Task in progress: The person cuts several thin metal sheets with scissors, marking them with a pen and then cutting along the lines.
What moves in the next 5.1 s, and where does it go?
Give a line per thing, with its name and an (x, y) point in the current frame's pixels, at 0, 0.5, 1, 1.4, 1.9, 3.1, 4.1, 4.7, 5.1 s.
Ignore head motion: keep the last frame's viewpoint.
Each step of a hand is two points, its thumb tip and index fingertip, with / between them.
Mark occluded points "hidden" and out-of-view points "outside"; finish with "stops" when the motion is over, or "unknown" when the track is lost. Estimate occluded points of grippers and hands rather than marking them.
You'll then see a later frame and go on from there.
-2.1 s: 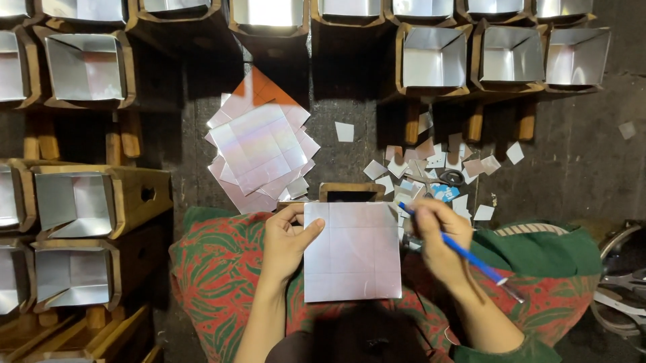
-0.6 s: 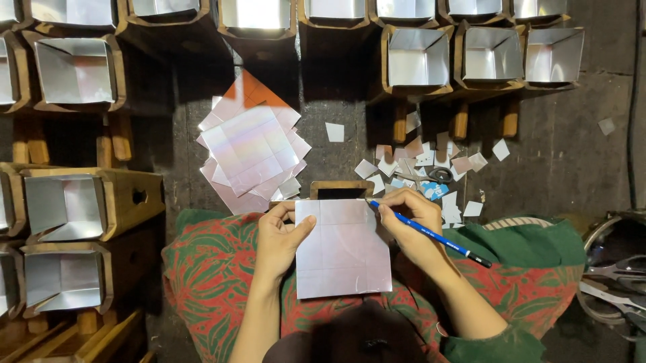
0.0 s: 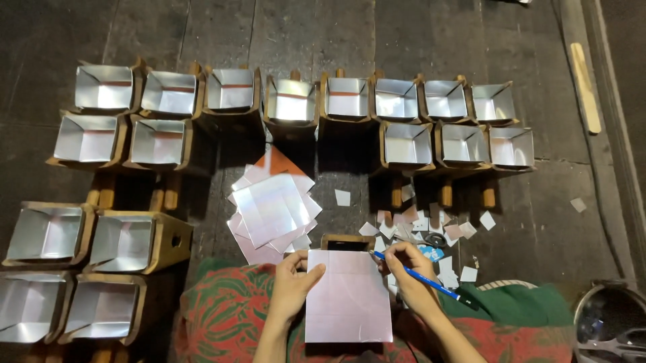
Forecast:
square metal sheet: (348, 296) (342, 296) (342, 298) (342, 298) (343, 292) (317, 236) stops
blue pen: (424, 280) (377, 289) (368, 288) (367, 287) (373, 282) (370, 277) (372, 251) (370, 243) (366, 251)
left hand: (324, 265)/(319, 262) (323, 264)/(319, 259) (323, 266)/(319, 261) (323, 265)/(318, 262) (323, 259)/(319, 252) (286, 223)/(289, 216) stops
right hand: (386, 252)/(383, 258) (350, 270)/(342, 266) (349, 269)/(343, 268) (348, 270)/(344, 276) (348, 258)/(342, 258) (371, 247)/(378, 217) (382, 241)/(375, 236) (382, 230)/(384, 216) (387, 230)/(390, 212)

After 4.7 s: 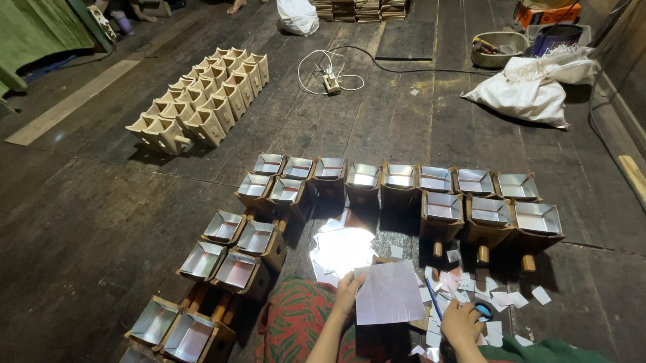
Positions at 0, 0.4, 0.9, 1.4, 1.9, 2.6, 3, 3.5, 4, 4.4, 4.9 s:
square metal sheet: (389, 293) (391, 292) (392, 293) (391, 293) (384, 294) (378, 292) (380, 291) (378, 292) (343, 224) (344, 229) (352, 241)
black-handled scissors: (474, 308) (474, 308) (467, 302) (461, 297) (482, 284) (479, 275) (469, 269) (481, 267) (469, 256) (456, 284) (448, 292)
left hand: (363, 275)/(367, 272) (365, 275)/(368, 273) (366, 276)/(369, 275) (366, 277)/(369, 274) (361, 277)/(363, 274) (356, 274)/(358, 274) (357, 274)/(359, 274) (354, 276)/(356, 275) (349, 259)/(337, 241) (360, 271)/(381, 286) (362, 284)/(367, 316)
right hand: (455, 314)/(457, 303) (460, 314)/(463, 299) (461, 318)/(468, 308) (464, 302)/(469, 298) (484, 289)/(486, 280) (462, 291)/(470, 260) (456, 285)/(464, 262) (457, 277)/(464, 261) (454, 276)/(438, 268) (440, 330)/(408, 307) (423, 336)/(407, 308)

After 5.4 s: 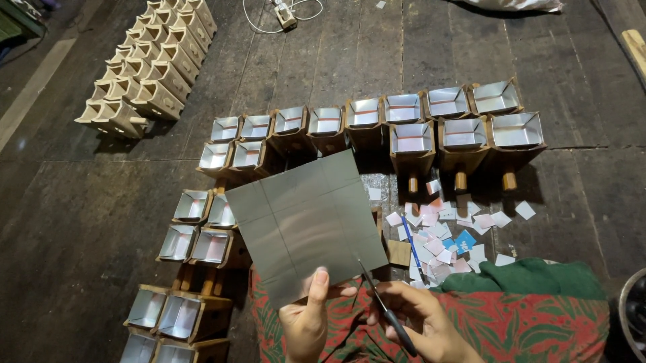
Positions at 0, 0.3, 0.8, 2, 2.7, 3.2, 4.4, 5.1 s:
square metal sheet: (307, 227) (306, 227) (308, 233) (324, 218) (345, 218) (340, 219) (352, 232) (330, 210)
black-handled scissors: (382, 304) (381, 302) (384, 306) (394, 306) (379, 313) (373, 311) (375, 312) (379, 317)
left hand: (325, 273)/(344, 283) (323, 275)/(336, 284) (330, 282)/(339, 283) (307, 260)/(308, 264) (332, 274)/(329, 272) (329, 274)/(323, 282) (340, 286)/(327, 306) (329, 265)/(321, 288)
right hand: (385, 323)/(373, 290) (389, 321)/(374, 289) (391, 320)/(377, 292) (390, 322)/(376, 288) (384, 340)/(365, 309) (377, 336)/(358, 306) (380, 326)/(361, 305) (380, 332)/(364, 302)

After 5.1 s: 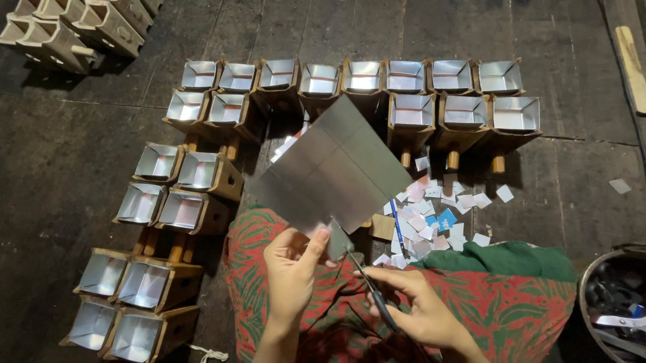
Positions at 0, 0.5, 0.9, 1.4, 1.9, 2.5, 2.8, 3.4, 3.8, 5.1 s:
square metal sheet: (331, 173) (339, 177) (309, 188) (306, 196) (306, 199) (303, 198) (320, 207) (327, 203) (325, 186) (337, 180)
black-handled scissors: (371, 286) (421, 260) (387, 275) (377, 286) (376, 286) (372, 280) (383, 285) (378, 279) (385, 286) (365, 293)
left hand: (326, 232)/(315, 256) (318, 230)/(310, 254) (333, 244)/(337, 229) (331, 233)/(336, 242) (331, 236)/(336, 245) (331, 241)/(336, 250) (346, 249)/(347, 260) (356, 257)/(358, 259) (324, 237)/(320, 262) (330, 246)/(326, 256)
right hand: (372, 301)/(357, 271) (418, 278)/(406, 245) (384, 288)/(375, 255) (374, 305)/(357, 276) (374, 304)/(362, 274) (373, 303)/(367, 265) (381, 305)/(369, 272) (373, 298)/(361, 267) (380, 302)/(365, 278) (368, 310)/(353, 278)

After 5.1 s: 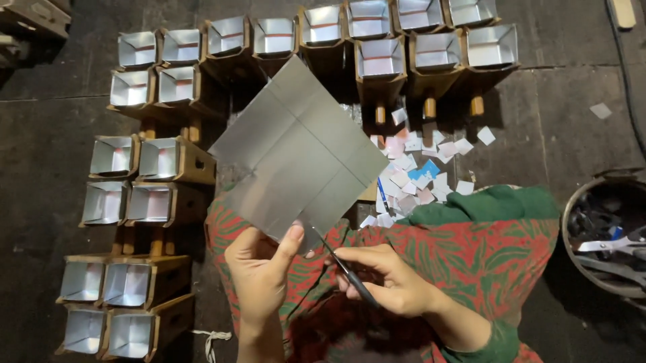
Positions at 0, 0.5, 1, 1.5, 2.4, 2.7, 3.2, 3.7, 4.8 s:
square metal sheet: (297, 156) (306, 157) (322, 161) (319, 165) (323, 177) (289, 166) (247, 159) (293, 169) (277, 189)
black-handled scissors: (344, 269) (348, 268) (349, 268) (353, 263) (351, 263) (348, 258) (373, 244) (377, 243) (357, 265)
left hand: (299, 228)/(297, 240) (304, 230)/(274, 266) (314, 237)/(292, 265) (327, 244)/(313, 241) (314, 232)/(315, 255) (291, 215)/(295, 240) (266, 214)/(268, 245) (268, 223)/(263, 254) (304, 230)/(308, 224)
right hand: (349, 286)/(330, 256) (352, 287)/(336, 257) (352, 294)/(341, 262) (355, 276)/(339, 263) (362, 272)/(341, 253) (351, 277)/(337, 249) (371, 263)/(360, 234) (371, 259)/(359, 227) (358, 283)/(342, 260)

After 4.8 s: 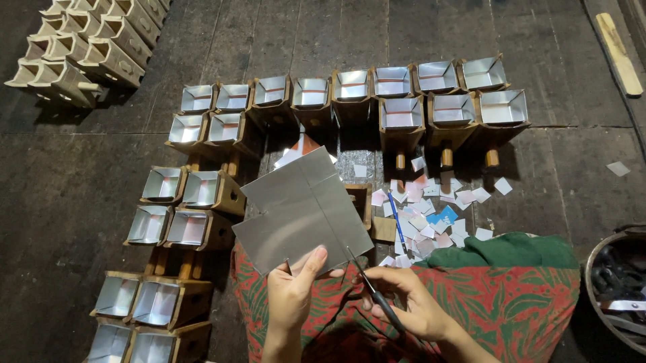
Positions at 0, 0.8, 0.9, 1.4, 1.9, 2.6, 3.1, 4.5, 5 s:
square metal sheet: (303, 215) (298, 216) (298, 216) (308, 220) (331, 203) (335, 198) (342, 202) (345, 207) (354, 210)
left hand: (324, 252)/(327, 248) (319, 258)/(324, 258) (318, 259)/(322, 257) (327, 261)/(331, 261) (337, 250)/(328, 248) (321, 239)/(313, 264) (322, 244)/(313, 269) (323, 253)/(314, 279) (331, 254)/(332, 266)
right hand: (371, 304)/(357, 283) (366, 301)/(349, 287) (370, 298)/(355, 271) (364, 298)/(347, 275) (371, 295)/(354, 266) (373, 302)/(355, 279) (374, 311)/(351, 288) (366, 296)/(350, 296) (365, 297)/(348, 282)

